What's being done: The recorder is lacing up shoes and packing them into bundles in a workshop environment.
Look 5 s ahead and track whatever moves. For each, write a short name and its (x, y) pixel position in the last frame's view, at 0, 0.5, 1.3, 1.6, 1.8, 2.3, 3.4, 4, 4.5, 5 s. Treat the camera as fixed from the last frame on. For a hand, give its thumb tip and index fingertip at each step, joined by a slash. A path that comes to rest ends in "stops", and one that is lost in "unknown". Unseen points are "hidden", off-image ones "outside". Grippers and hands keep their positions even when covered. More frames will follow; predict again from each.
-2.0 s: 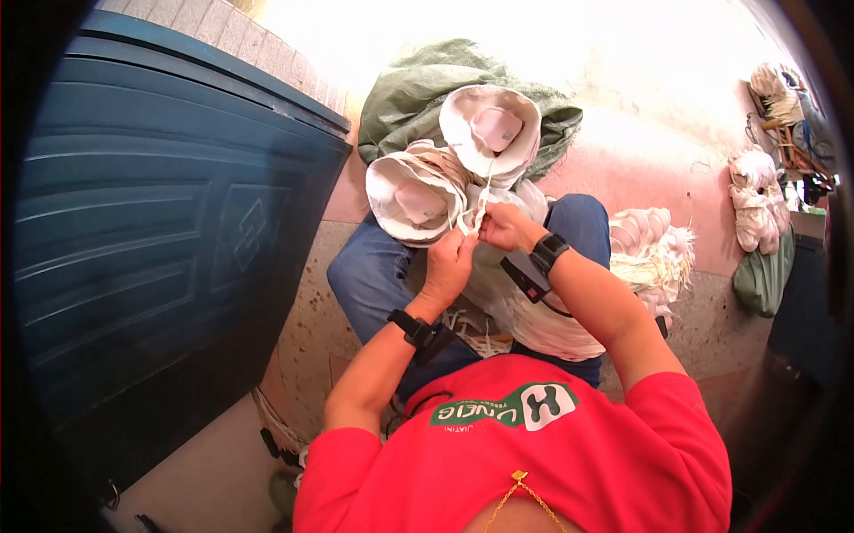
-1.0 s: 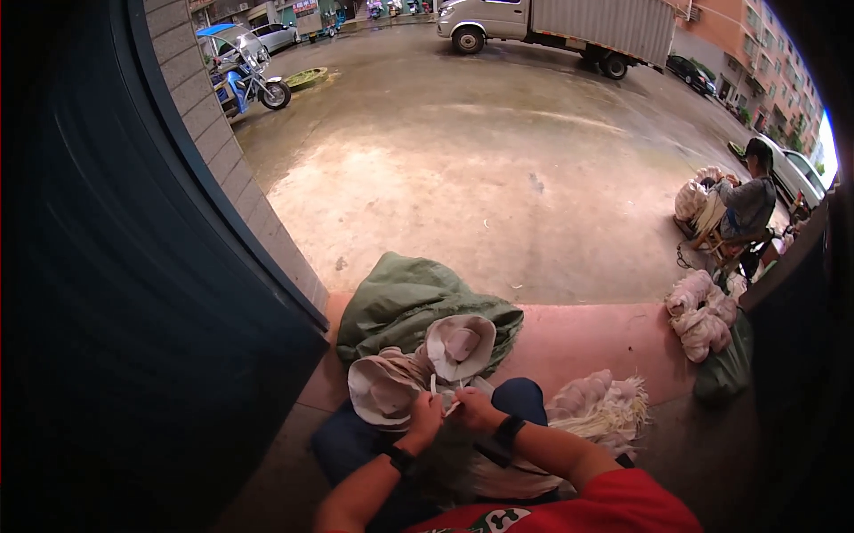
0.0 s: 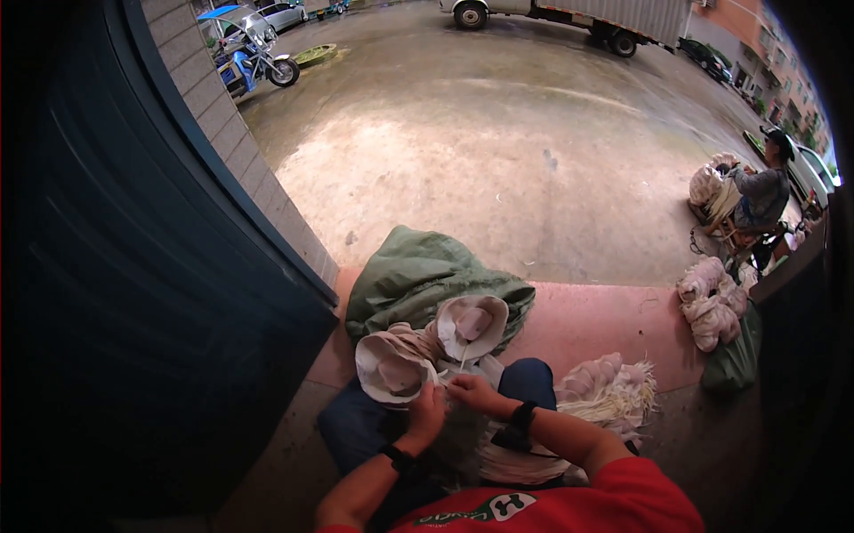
left hand: (442, 388)/(441, 393) (447, 385)/(441, 386) (450, 388)/(447, 389) (450, 388)/(447, 389) (445, 391)/(441, 391) (453, 389)/(454, 399) (452, 389)/(449, 387) (445, 388)/(442, 386) (436, 386)/(435, 384) (434, 373)/(435, 371)

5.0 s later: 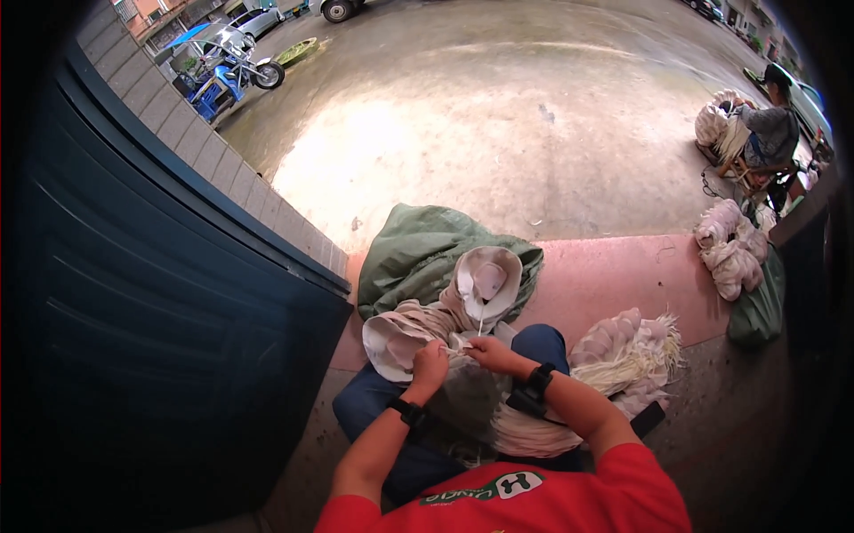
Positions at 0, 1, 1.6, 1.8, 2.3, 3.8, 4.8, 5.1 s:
long stack of pale pink shoe uppers: (408, 334) (409, 335) (409, 337) (402, 328) (398, 332) (428, 315) (423, 319) (418, 318)
small stack of pale pink shoe uppers: (488, 280) (488, 280) (488, 280) (488, 280) (488, 280) (488, 280) (512, 288) (516, 285)
white bundle tie cord: (456, 349) (453, 353) (456, 350) (453, 336) (451, 345) (476, 314) (461, 329) (449, 315)
left hand: (441, 348)/(442, 345) (431, 356)/(432, 351) (437, 355)/(437, 356) (437, 339)/(438, 335) (438, 357)/(432, 348) (411, 302)/(402, 287) (454, 336)/(448, 334) (429, 318)/(431, 323)
right hand: (465, 351)/(468, 357) (462, 352)/(468, 355) (464, 354)/(470, 358) (468, 329)/(464, 333) (470, 335)/(470, 318) (460, 356)/(461, 324) (500, 308)/(498, 316) (495, 308)/(493, 315)

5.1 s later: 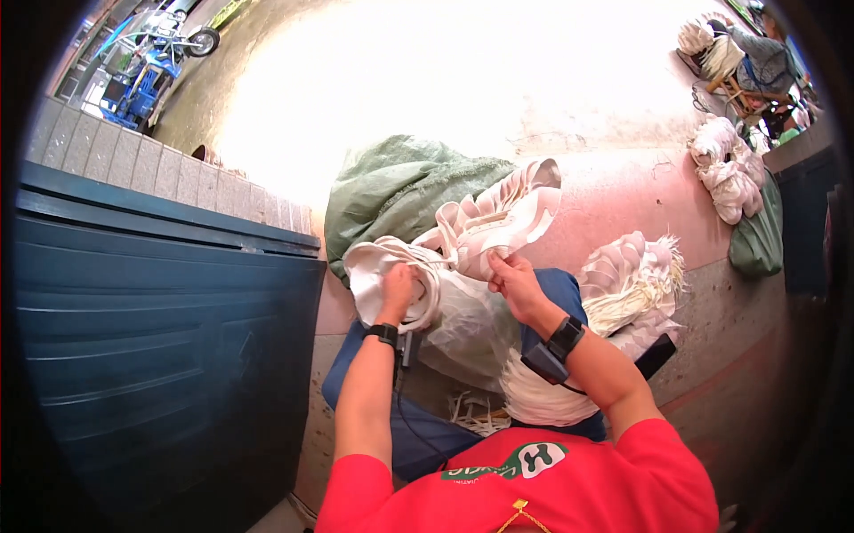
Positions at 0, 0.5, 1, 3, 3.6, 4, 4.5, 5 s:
long stack of pale pink shoe uppers: (398, 273) (363, 233) (285, 333) (341, 276) (307, 369) (321, 357) (359, 386) (359, 386)
small stack of pale pink shoe uppers: (514, 224) (465, 152) (456, 285) (641, 227) (534, 151) (462, 321) (467, 331) (487, 326)
white bundle tie cord: (432, 259) (343, 162) hidden hidden hidden hidden (412, 401) (416, 420)
left hand: (410, 267)/(413, 271) (288, 171)/(293, 189) (161, 255)/(170, 279) (79, 120)/(79, 123) unknown
right hand: (489, 252)/(487, 260) (481, 174)/(471, 188) (510, 252)/(492, 247) (783, 104)/(782, 84) (626, 38)/(583, 13) (517, 265)/(489, 256) (521, 301)/(499, 296) (534, 307)/(535, 303)

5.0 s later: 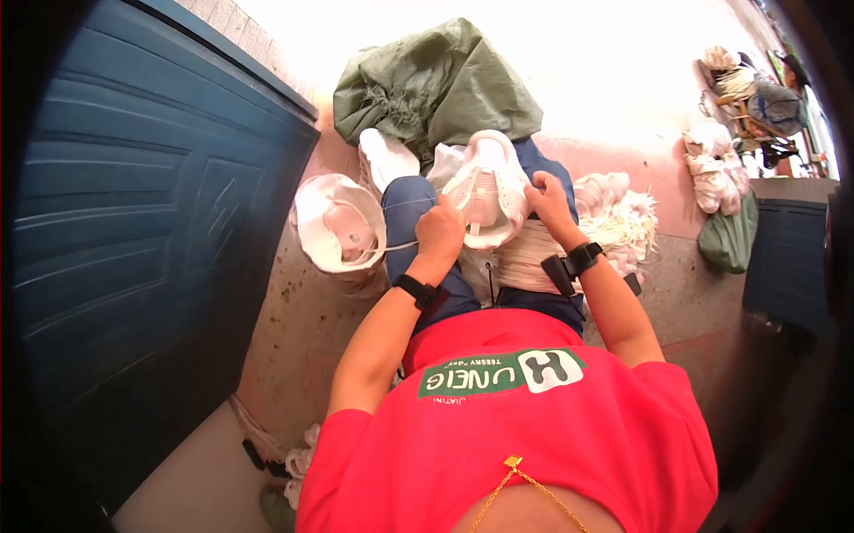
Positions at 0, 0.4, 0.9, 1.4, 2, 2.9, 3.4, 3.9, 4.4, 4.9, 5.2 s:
long stack of pale pink shoe uppers: (342, 229) (342, 229) (337, 214) (348, 219) (362, 188) stops
left hand: (459, 213)/(446, 215) (467, 230)/(456, 232) (378, 223)/(376, 215) (345, 236)/(332, 237) (431, 184)/(424, 174) (442, 145)/(432, 149) (485, 238)/(484, 245) (475, 216)/(482, 220) (469, 228)/(477, 234) (456, 208)/(446, 214) (461, 213)/(452, 219)
right hand: (528, 186)/(528, 185) (515, 215)/(520, 203) (504, 205)/(500, 196) (486, 186)/(482, 180) (479, 144)/(477, 143) (481, 145)/(486, 150) (498, 208)/(502, 196) (501, 209)/(502, 197) (495, 217)/(500, 201) stops

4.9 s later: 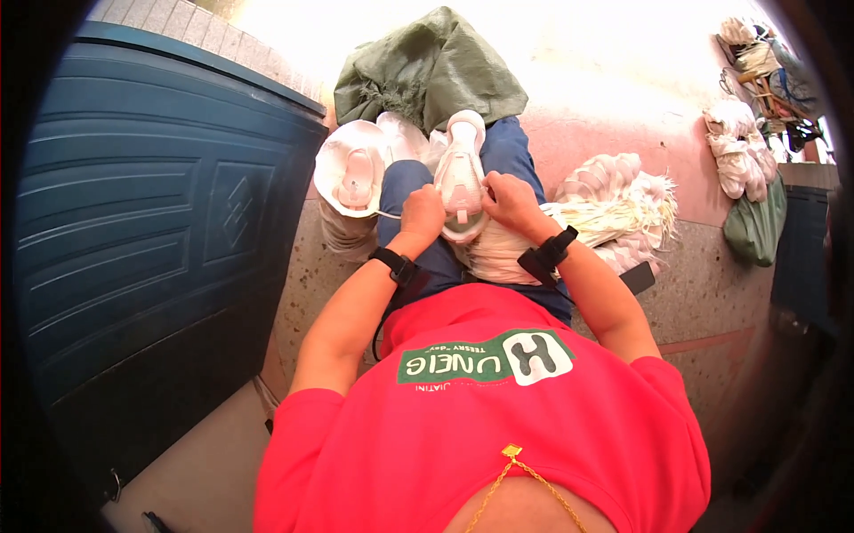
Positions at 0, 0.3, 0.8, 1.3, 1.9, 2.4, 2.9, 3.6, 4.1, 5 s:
white flat shoelace: hidden hidden hidden (534, 230) (541, 175) (458, 227) (472, 153) (464, 156) stops
left hand: (441, 192)/(434, 198) (446, 196)/(439, 203) (461, 204)/(460, 204) (517, 246)/(511, 242) (513, 189)/(513, 202) (464, 229)/(463, 235) (457, 161)/(447, 154) (461, 160)/(451, 157) (459, 157)/(452, 156) (434, 160)/(440, 153)
right hand: (484, 195)/(489, 187) (481, 195)/(487, 187) (583, 199)/(580, 194) (548, 239)/(545, 228) (571, 173)/(572, 167) (456, 222)/(450, 230) (482, 155)/(474, 159) (480, 154)/(482, 158) (475, 153)/(477, 155) (457, 168)/(465, 146)

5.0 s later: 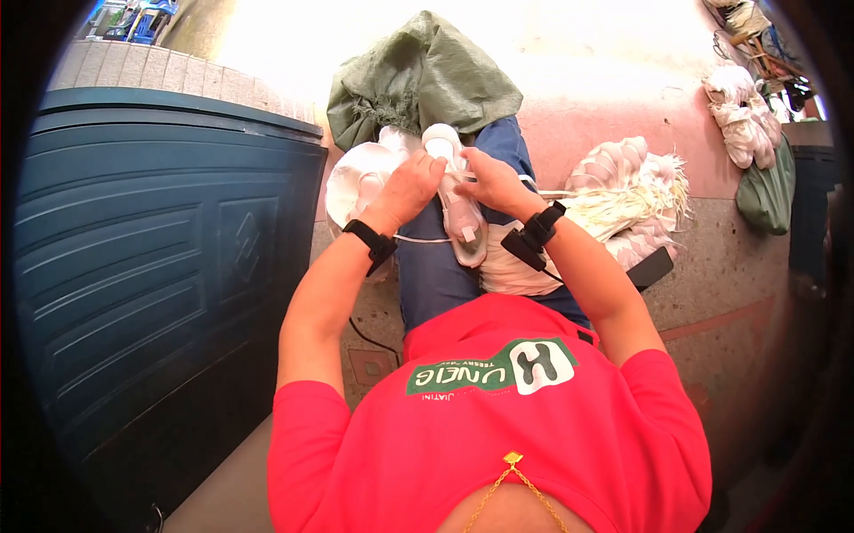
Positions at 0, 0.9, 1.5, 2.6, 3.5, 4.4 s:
white flat shoelace: (460, 173) (440, 184) (473, 163) (463, 166) (454, 175) (486, 190)
left hand: (435, 177)/(440, 169) (147, 334)/(146, 335) (455, 180)/(458, 185) (430, 177)/(431, 164) (472, 223)/(462, 225) (468, 157)/(463, 149)
right hand: (459, 182)/(465, 157) (785, 211)/(786, 202) (485, 187)/(482, 189) (467, 185)/(477, 179) (478, 184)/(472, 170) (499, 151)/(495, 168)

